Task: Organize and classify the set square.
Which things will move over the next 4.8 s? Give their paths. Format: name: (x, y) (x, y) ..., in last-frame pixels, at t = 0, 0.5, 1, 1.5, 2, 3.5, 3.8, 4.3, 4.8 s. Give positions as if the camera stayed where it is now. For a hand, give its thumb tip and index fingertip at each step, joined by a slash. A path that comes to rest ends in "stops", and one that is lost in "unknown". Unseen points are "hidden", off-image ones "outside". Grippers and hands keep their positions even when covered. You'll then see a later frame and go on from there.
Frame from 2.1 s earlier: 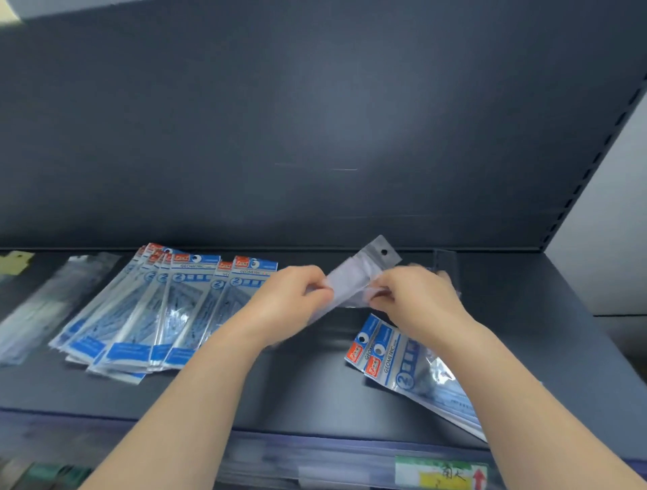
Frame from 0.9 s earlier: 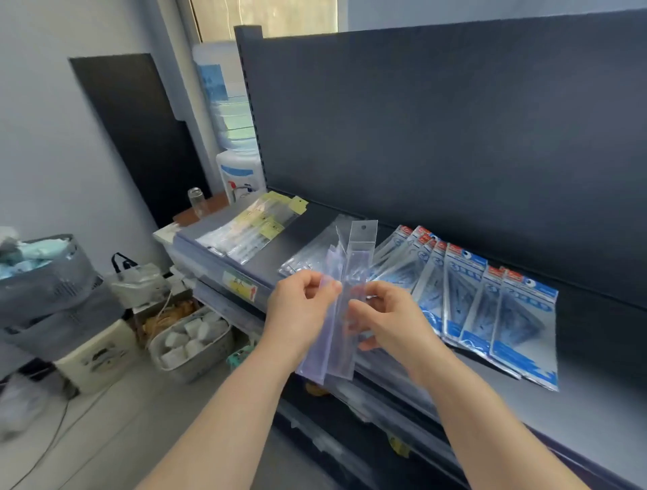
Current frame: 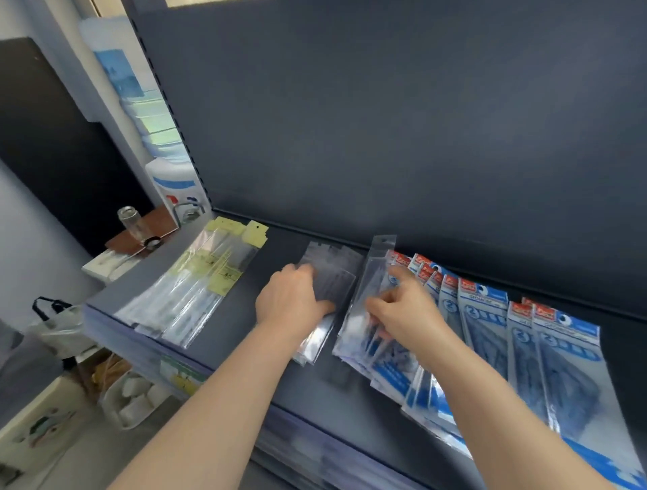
clear ruler in sleeve: (364, 305) (326, 310) (326, 310) hidden hidden hidden hidden hidden hidden
left hand: (335, 300)/(312, 271) (337, 279)/(339, 267) (597, 388)/(593, 372) outside outside outside outside outside outside
right hand: (369, 299)/(385, 262) (350, 297)/(354, 294) outside/(644, 438) outside outside outside outside outside outside

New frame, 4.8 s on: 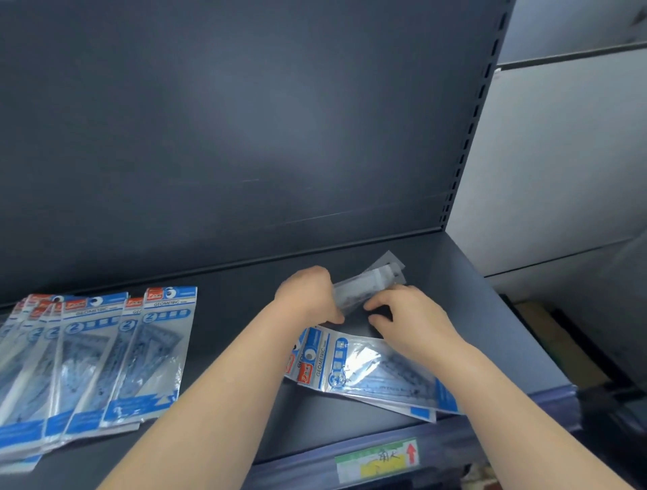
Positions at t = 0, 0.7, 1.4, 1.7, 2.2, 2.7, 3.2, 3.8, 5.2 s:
clear ruler in sleeve: (354, 288) (237, 278) outside outside hidden hidden hidden hidden hidden
clear ruler in sleeve: (366, 288) (304, 273) outside outside outside outside hidden hidden hidden
pile of blue set square packs: (86, 369) (86, 369) (86, 369) (86, 369) (86, 369) (97, 370) (109, 371) (132, 341) (135, 346)
blue set square pack: (382, 371) (382, 371) (382, 371) (382, 371) (382, 371) (382, 371) (382, 371) (382, 371) (312, 296)
blue set square pack: (359, 381) (359, 381) (359, 381) (359, 381) (359, 381) (359, 381) (359, 381) (359, 381) (251, 301)
left hand: (339, 319)/(325, 296) (239, 292)/(247, 301) outside outside outside (64, 355)/(71, 340) (57, 332)/(52, 344) (114, 335)/(89, 318) (243, 305)/(241, 303)
right hand: (371, 309)/(361, 299) (302, 279)/(299, 264) outside outside outside (86, 360)/(127, 327) (60, 427)/(130, 332) (124, 384)/(151, 308) (313, 292)/(305, 293)

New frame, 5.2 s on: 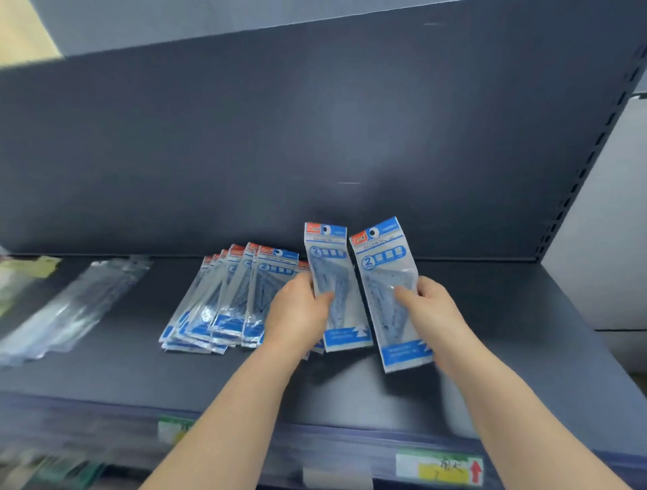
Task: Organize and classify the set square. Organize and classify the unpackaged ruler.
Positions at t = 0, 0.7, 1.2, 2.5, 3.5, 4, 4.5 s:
pile of blue set square packs: (243, 301) (254, 297) (275, 310) (355, 300) stops
blue set square pack: (392, 295) (310, 306) (323, 308) hidden hidden hidden hidden
pile of clear sleeved rulers: (73, 308) (73, 308) (73, 308) (74, 304) (173, 314) stops
stack of yellow-label rulers: (18, 283) (18, 283) (18, 283) (18, 283) (18, 283) (6, 309) (42, 319)
left hand: (329, 289)/(327, 287) (238, 284)/(215, 273) (264, 292)/(252, 282) (40, 327)/(35, 308) (120, 311)/(137, 291) outside outside
right hand: (396, 291)/(387, 290) (274, 320)/(299, 283) (288, 311)/(317, 285) (99, 341)/(107, 324) (149, 311)/(150, 304) (10, 335)/(14, 331) outside

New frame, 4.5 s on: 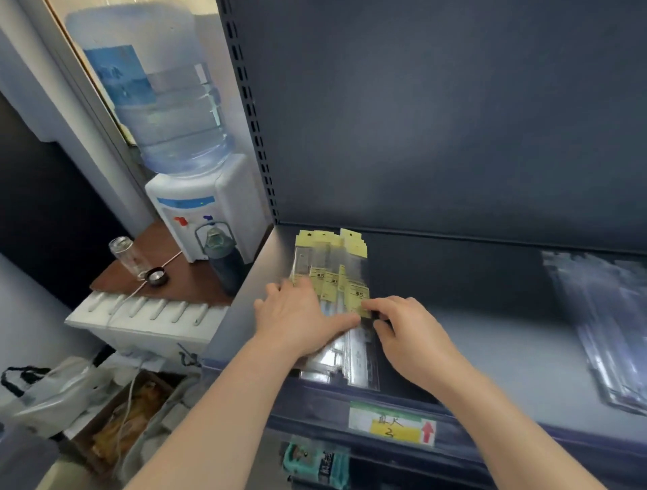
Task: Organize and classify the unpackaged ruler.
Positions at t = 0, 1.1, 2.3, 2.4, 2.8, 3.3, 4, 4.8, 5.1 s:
stack of yellow-label rulers: (332, 303) (388, 303) (408, 327) (409, 328) (408, 329) (409, 337) (401, 341) (413, 320) (417, 320)
small bunch of yellow-label rulers: hidden hidden hidden hidden hidden (441, 304) (437, 298) (469, 277) (471, 274)
left hand: (359, 314)/(307, 283) (367, 281)/(359, 259) (380, 339)/(387, 296) (382, 336)/(388, 296) (389, 318)/(398, 293) (407, 312)/(410, 214) (374, 374)/(371, 343) (403, 263)/(387, 233) (402, 348)/(407, 271)
right hand: (378, 314)/(360, 300) (422, 329)/(398, 275) (422, 355)/(429, 306) (424, 353)/(427, 306) (428, 349)/(436, 328) (441, 337)/(454, 321) (437, 319)/(431, 309) (467, 298)/(461, 286) (470, 291)/(466, 276)

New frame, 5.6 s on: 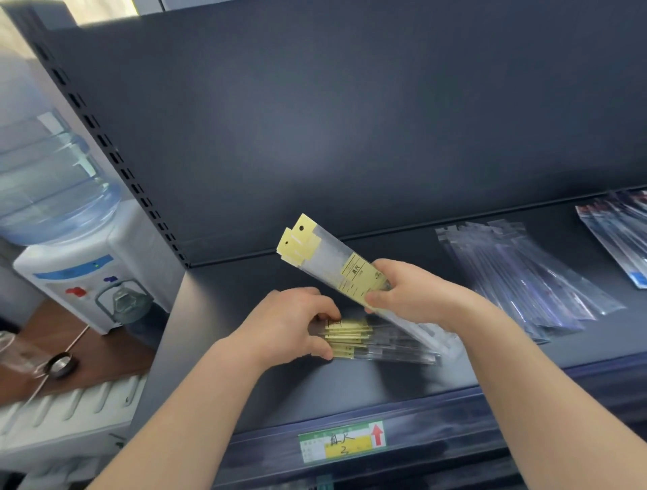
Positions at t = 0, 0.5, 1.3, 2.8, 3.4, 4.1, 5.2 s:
stack of yellow-label rulers: (349, 339) (342, 337) (334, 351) (298, 320) (291, 325) (285, 317) (288, 330)
left hand: (337, 352)/(340, 315) (322, 370)/(325, 309) (309, 368)/(306, 335) (270, 339)/(254, 318) (249, 353)/(238, 300) (251, 332)/(229, 271) (270, 347)/(260, 319)
right hand: (364, 298)/(361, 284) (357, 362)/(340, 310) (362, 368)/(358, 337) (333, 323)/(328, 296) (331, 333)/(328, 305) (326, 309)/(315, 286) (327, 334)/(320, 299)

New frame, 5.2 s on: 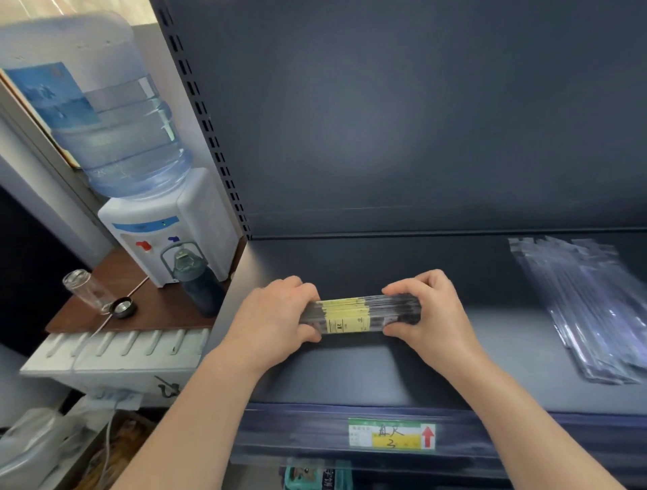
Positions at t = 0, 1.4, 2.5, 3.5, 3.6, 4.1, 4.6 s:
stack of yellow-label rulers: (349, 315) (365, 322) (364, 317) (363, 317) (365, 317) (365, 321) (367, 325)
left hand: (326, 328)/(319, 300) (360, 341)/(347, 290) (367, 317)/(349, 272) (351, 290)/(323, 253) (375, 298)/(359, 264) (386, 300)/(366, 264) (380, 328)/(350, 284)
right hand: (383, 327)/(382, 290) (391, 330)/(391, 289) (387, 308)/(388, 273) (387, 292)/(401, 263) (378, 298)/(387, 267) (384, 310)/(392, 277) (393, 317)/(394, 281)

